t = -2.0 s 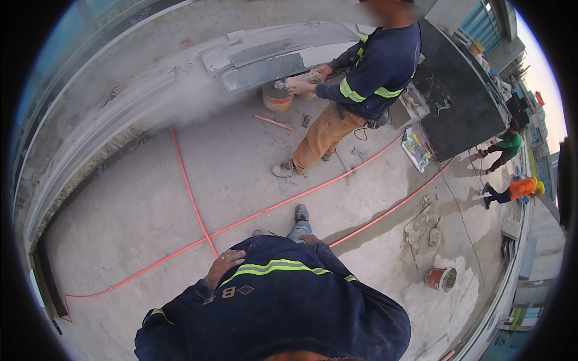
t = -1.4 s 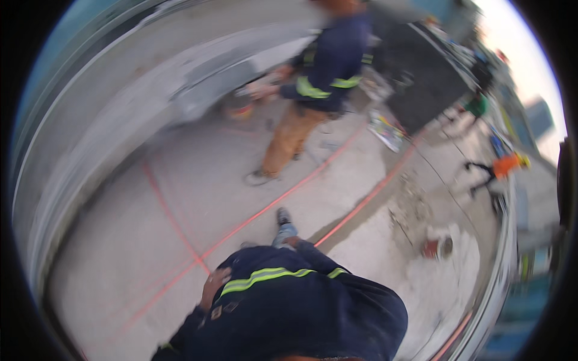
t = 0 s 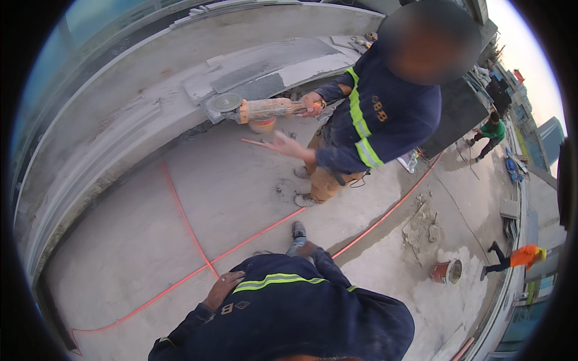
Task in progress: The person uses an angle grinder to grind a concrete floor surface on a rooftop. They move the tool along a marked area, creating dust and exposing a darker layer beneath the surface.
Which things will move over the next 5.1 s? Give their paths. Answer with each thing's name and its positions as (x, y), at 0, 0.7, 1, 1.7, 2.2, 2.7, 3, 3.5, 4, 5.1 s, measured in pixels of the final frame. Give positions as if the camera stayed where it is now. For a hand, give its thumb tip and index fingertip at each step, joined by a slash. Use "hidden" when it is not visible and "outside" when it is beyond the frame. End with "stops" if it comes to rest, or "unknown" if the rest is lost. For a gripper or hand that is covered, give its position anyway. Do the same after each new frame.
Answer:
dusty orange angle grinder: (264, 108) (263, 112) (260, 117) (244, 136) (235, 134) (236, 132) (237, 137) (235, 144) (254, 150) (274, 137)
left hand: (239, 291)/(245, 278) (271, 133)/(262, 132) (251, 109)/(249, 110) (236, 125)/(236, 126) (227, 123)/(229, 123) (226, 125)/(227, 124) (228, 130)/(229, 129) (232, 145)/(231, 143) (249, 147)/(248, 149) (271, 134)/(269, 136)
right hand: (294, 249)/(303, 247) (300, 114)/(303, 89) (290, 125)/(289, 108) (282, 113)/(273, 111) (328, 117)/(325, 113) (345, 125)/(347, 123) (314, 109)/(315, 106) (273, 136)/(266, 128) (286, 137)/(270, 129) (302, 120)/(283, 114)

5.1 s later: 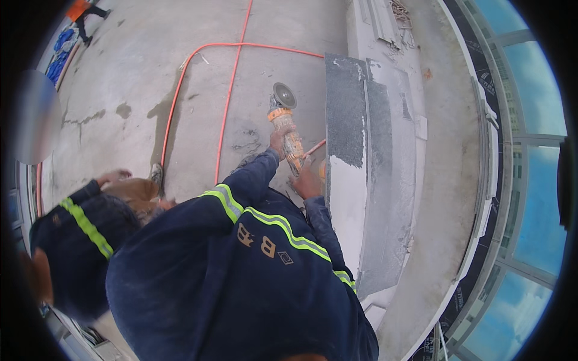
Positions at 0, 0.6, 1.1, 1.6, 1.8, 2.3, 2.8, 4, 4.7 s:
dusty orange angle grinder: (288, 134) (304, 142) (302, 135) (308, 137) (311, 139) (315, 138) (316, 140) (316, 145) (315, 148)
left hand: (291, 128)/(292, 127) (308, 135)/(309, 134) (308, 126)/(308, 126) (316, 135)/(315, 135) (318, 136)/(319, 137) (321, 134)/(322, 135) (322, 137)/(322, 136) (323, 143)/(322, 144) (322, 147)/(322, 147)
right hand: (291, 177)/(311, 158) (298, 181)/(321, 166) (293, 171)/(311, 162) (299, 175)/(314, 169) (302, 176)/(316, 172) (307, 174)/(321, 169) (308, 177)/(321, 171) (304, 181)/(322, 174) (302, 185)/(322, 176)

